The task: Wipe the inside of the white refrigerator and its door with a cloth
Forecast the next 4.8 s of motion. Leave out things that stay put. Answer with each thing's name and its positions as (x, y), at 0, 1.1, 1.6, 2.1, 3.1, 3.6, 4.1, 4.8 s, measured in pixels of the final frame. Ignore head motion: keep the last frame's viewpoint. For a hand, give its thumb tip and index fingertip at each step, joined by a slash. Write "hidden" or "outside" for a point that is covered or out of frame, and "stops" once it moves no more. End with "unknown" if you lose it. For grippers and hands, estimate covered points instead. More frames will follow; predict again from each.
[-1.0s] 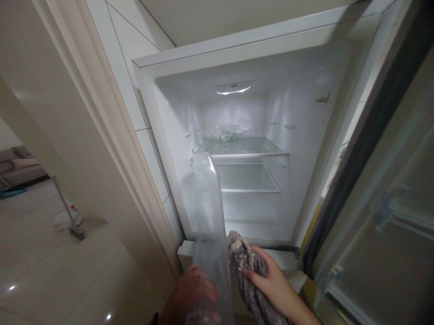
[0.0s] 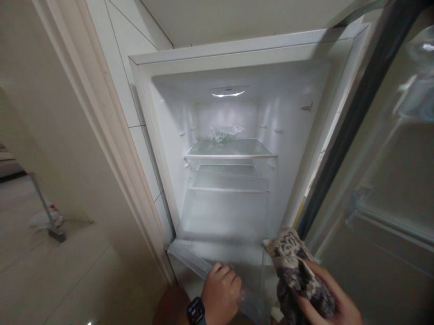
gray patterned cloth: (296, 275) (260, 270) (257, 274) (252, 271) (190, 205) (180, 233) (192, 203) (242, 254)
clear plastic fridge drawer: (222, 239) (221, 235) (223, 235) (223, 237) (219, 240) (224, 240) (222, 239) (226, 250)
left hand: (239, 287)/(237, 290) (240, 280)/(240, 280) (241, 286)/(240, 285) (227, 295)/(220, 276) (221, 301)/(207, 280) (220, 302)/(208, 280) (220, 302)/(207, 280) (215, 293)/(210, 295)
right hand: (295, 288)/(296, 264) (262, 282)/(257, 260) (254, 274)/(256, 260) (249, 262)/(251, 251) (187, 194)/(190, 185) (181, 242)/(177, 227) (190, 204)/(189, 193) (238, 248)/(238, 234)

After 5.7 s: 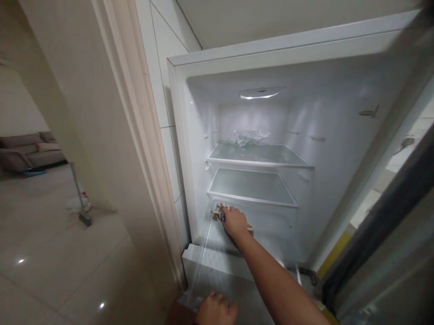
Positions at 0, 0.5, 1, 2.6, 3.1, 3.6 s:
gray patterned cloth: (224, 218) (211, 279) (252, 234) hidden hidden (276, 265)
clear plastic fridge drawer: (246, 267) (250, 263) (246, 270) (243, 226) (245, 223) (246, 223)
right hand: (224, 220)/(223, 213) (213, 287)/(208, 275) (252, 234)/(249, 223) unknown

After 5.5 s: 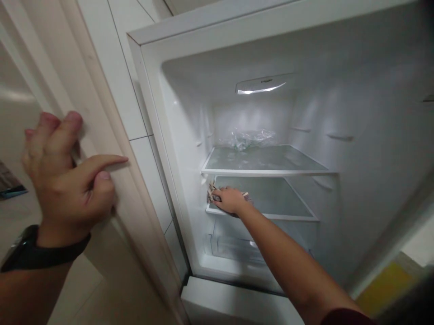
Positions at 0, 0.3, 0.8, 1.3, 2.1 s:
gray patterned cloth: (218, 195) (223, 202) (266, 201) (260, 205) (258, 204)
left hand: (105, 175)/(125, 151) (113, 180)/(130, 153) (112, 182)/(129, 151) (114, 178)/(130, 157) (115, 178)/(130, 159)
right hand: (213, 202)/(213, 195) (222, 210)/(222, 201) (263, 203)/(265, 199) (254, 223)/(255, 201) (252, 217)/(255, 199)

